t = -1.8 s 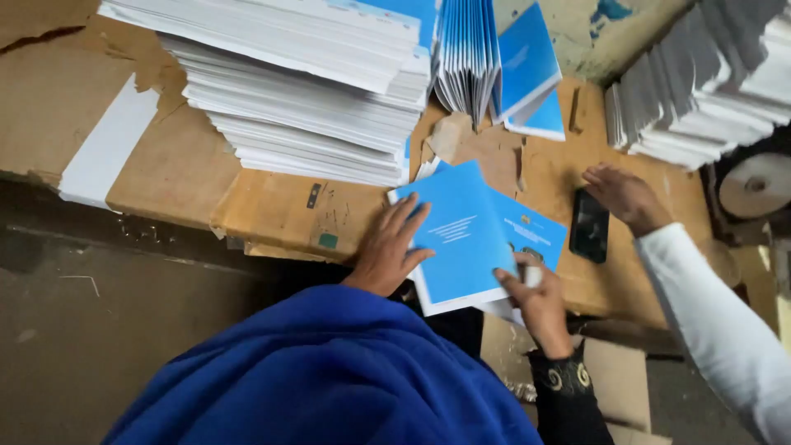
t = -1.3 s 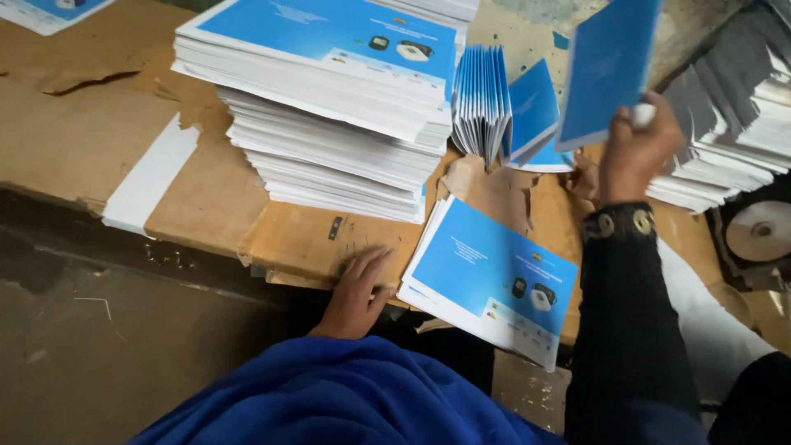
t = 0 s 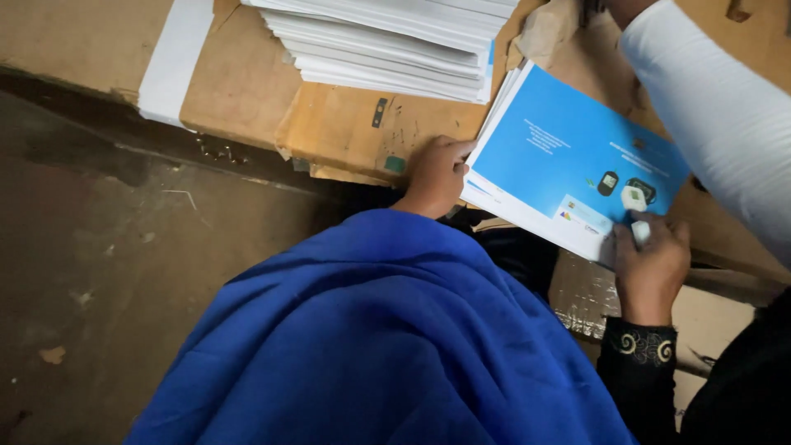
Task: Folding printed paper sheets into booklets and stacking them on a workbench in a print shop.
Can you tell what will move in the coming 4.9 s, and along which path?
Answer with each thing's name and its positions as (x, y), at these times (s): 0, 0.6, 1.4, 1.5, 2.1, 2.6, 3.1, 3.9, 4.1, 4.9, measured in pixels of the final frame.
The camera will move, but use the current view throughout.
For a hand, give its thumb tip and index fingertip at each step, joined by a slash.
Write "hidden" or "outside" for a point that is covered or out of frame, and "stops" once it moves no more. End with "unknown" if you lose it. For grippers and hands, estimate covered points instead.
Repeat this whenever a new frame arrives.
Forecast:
small white creasing tool: (640, 231) (636, 231) (636, 230) (636, 231) (527, 210) (534, 214) (531, 213) (540, 221) (605, 248) outside
blue printed booklet sheets: (575, 163) (579, 163) (577, 161) (578, 160) (583, 165) (578, 165) (580, 160) (596, 173) (552, 199) hidden
left hand: (462, 165)/(475, 143) (450, 159)/(480, 146) (460, 163)/(481, 144) (464, 164)/(484, 146) (468, 162)/(484, 147) (470, 161)/(475, 146) (479, 172)/(487, 139) (497, 148)/(512, 154) (518, 156)/(548, 152) (553, 137)/(546, 100)
right hand: (622, 227)/(637, 212) (623, 227)/(633, 211) (623, 226)/(630, 212) (622, 225)/(632, 209) (504, 222)/(523, 189) (504, 220)/(523, 194) (502, 216)/(522, 190) (509, 233)/(526, 196) (572, 256)/(595, 216) (725, 220)/(764, 217)

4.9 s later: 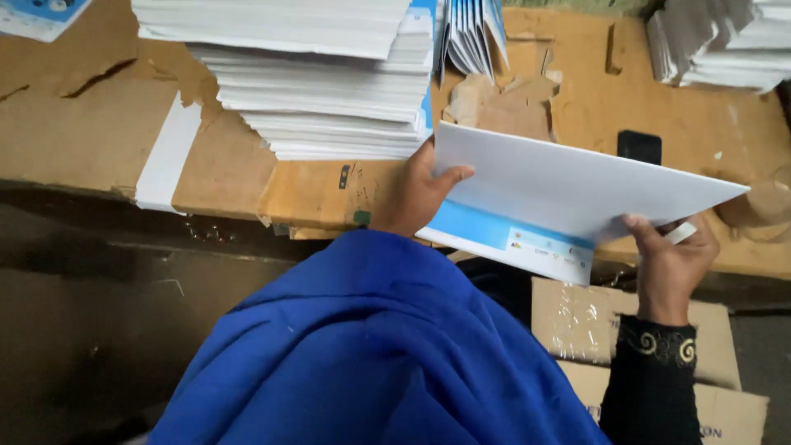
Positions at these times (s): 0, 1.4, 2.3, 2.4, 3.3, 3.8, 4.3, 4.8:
small white creasing tool: (680, 232) (603, 270) (554, 281) (554, 281) (555, 280) (601, 252) (655, 236) (643, 232)
blue printed booklet sheets: (575, 185) (503, 194) (502, 191) (501, 191) (497, 188) (494, 189) (554, 186) (555, 180)
left hand: (470, 168)/(461, 143) (537, 232)/(541, 214) (574, 217)/(549, 215) (574, 217)/(548, 216) (568, 213)/(545, 214) (565, 211)/(546, 206) (460, 155)/(433, 114) (455, 170)/(443, 142)
right hand: (625, 215)/(651, 207) (572, 260)/(575, 271) (541, 274)/(551, 276) (542, 275)/(552, 278) (540, 274)/(551, 275) (572, 237)/(581, 241) (611, 229)/(624, 229) (607, 212)/(619, 214)

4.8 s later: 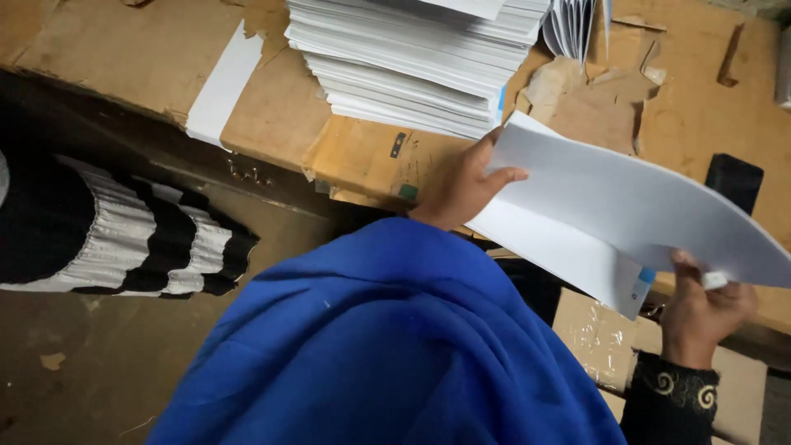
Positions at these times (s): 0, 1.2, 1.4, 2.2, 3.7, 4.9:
small white creasing tool: (714, 279) (624, 293) (624, 297) (600, 299) (589, 182) (564, 212)
blue printed booklet sheets: (630, 204) (565, 257) (573, 254) (565, 246) (525, 202) (519, 191)
left hand: (523, 172)/(515, 138) (522, 234)/(548, 227) (505, 185)/(511, 172) (528, 243)/(536, 247) (479, 158)/(486, 163) (539, 228)/(530, 172)
right hand: (677, 249)/(692, 254) (594, 279)/(594, 240) (597, 266)/(602, 237) (578, 264)/(590, 242) (550, 191)/(579, 189) (570, 215)/(569, 211)

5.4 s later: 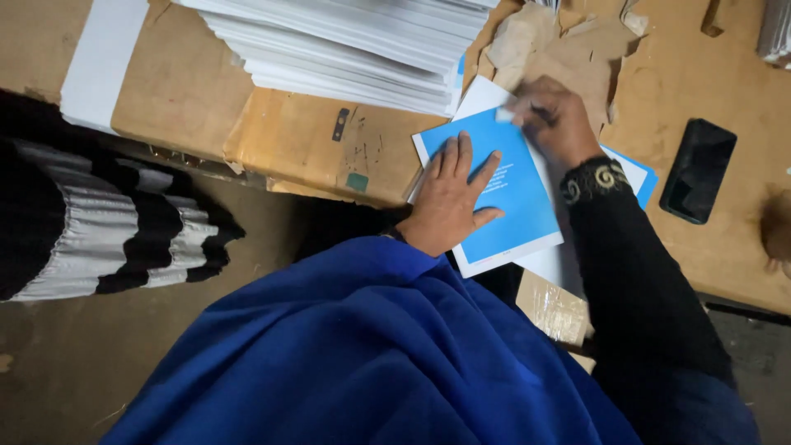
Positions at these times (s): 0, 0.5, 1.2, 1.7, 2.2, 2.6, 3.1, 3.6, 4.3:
small white creasing tool: (506, 115) (555, 238) (568, 219) (782, 166) outside (601, 96) (555, 245) (625, 246) (624, 284)
blue printed booklet sheets: (489, 189) (499, 191) (490, 206) (707, 47) outside outside stops
blue printed booklet sheets: (556, 204) (556, 204) (556, 204) (556, 204) (556, 204) (556, 204) (516, 192) (544, 186) (604, 209)
left hand: (503, 212)/(497, 151) (498, 212)/(499, 154) (499, 215)/(494, 157) (432, 165)/(429, 127) (435, 165)/(433, 128) (435, 167)/(435, 143) (429, 157)/(439, 145) (472, 168)/(472, 131) (475, 193)/(451, 193)
right hand: (518, 113)/(508, 113) (566, 238)/(563, 239) (538, 229)/(552, 223) (718, 137)/(722, 155) (558, 5)/outside (575, 112)/(584, 86) (535, 244)/(540, 223) (595, 243)/(620, 229) (600, 263)/(611, 293)

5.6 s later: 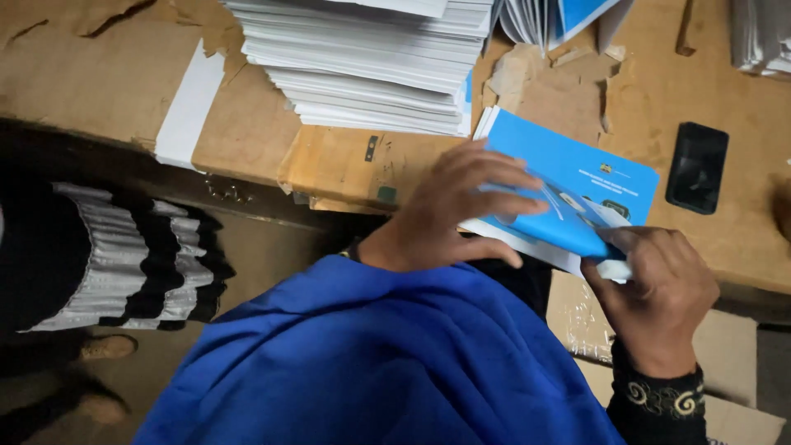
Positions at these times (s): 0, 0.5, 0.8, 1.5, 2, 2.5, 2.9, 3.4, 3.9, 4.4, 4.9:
small white creasing tool: (614, 269) (605, 281) (588, 282) (650, 222) (565, 158) (562, 158) (564, 201) (525, 135) (582, 223) (605, 203) (757, 154)
blue printed booklet sheets: (556, 220) (545, 232) (539, 243) (543, 235) (521, 191) (513, 191) (511, 182) (519, 171) (522, 176) (527, 197) (623, 98)
left hand: (521, 265)/(539, 210) (526, 244)/(530, 228) (496, 212)/(517, 232) (489, 186)/(493, 181) (470, 150)/(477, 143) (513, 197)/(505, 162) (524, 210)/(507, 155) (521, 208)/(510, 153) (521, 206)/(509, 153) (520, 205)/(509, 154) (443, 158)/(443, 126)
right hand: (589, 244)/(607, 236) (580, 252)/(595, 246) (540, 270)/(568, 237) (586, 223)/(606, 216) (536, 174)/(559, 163) (554, 149)/(558, 153) (570, 205)/(562, 200) (526, 134)/(525, 133) (592, 220)/(585, 222) (593, 206)/(599, 201) (688, 151)/(711, 147)

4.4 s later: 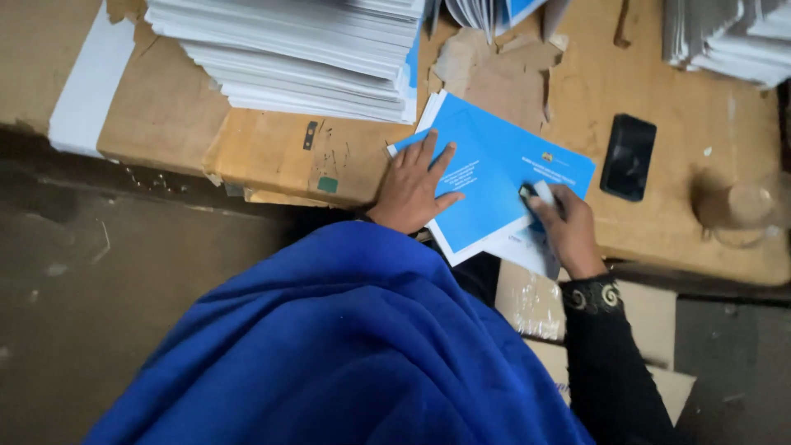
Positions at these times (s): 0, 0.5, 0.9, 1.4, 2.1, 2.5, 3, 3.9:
small white creasing tool: (544, 194) (675, 152) outside (595, 22) (571, 221) (577, 268) (572, 267) (585, 285)
blue printed booklet sheets: (462, 192) (548, 90) outside (556, 46) stops
blue printed booklet sheets: (525, 167) (525, 167) (525, 167) (525, 167) (525, 167) (484, 189) (485, 188) (472, 235)
left hand: (463, 196)/(452, 144) (384, 146)/(383, 112) (396, 154)/(388, 119) (396, 158)/(390, 126) (392, 159)/(390, 145) (405, 178)/(406, 157) (407, 178)/(406, 158) (464, 191)/(464, 196)
right hand: (533, 198)/(538, 192) (617, 147)/(637, 143) outside (563, 48)/(585, 15) (548, 224)/(553, 205) (550, 269)/(560, 266) (546, 266)/(555, 255) (547, 290)/(569, 262)

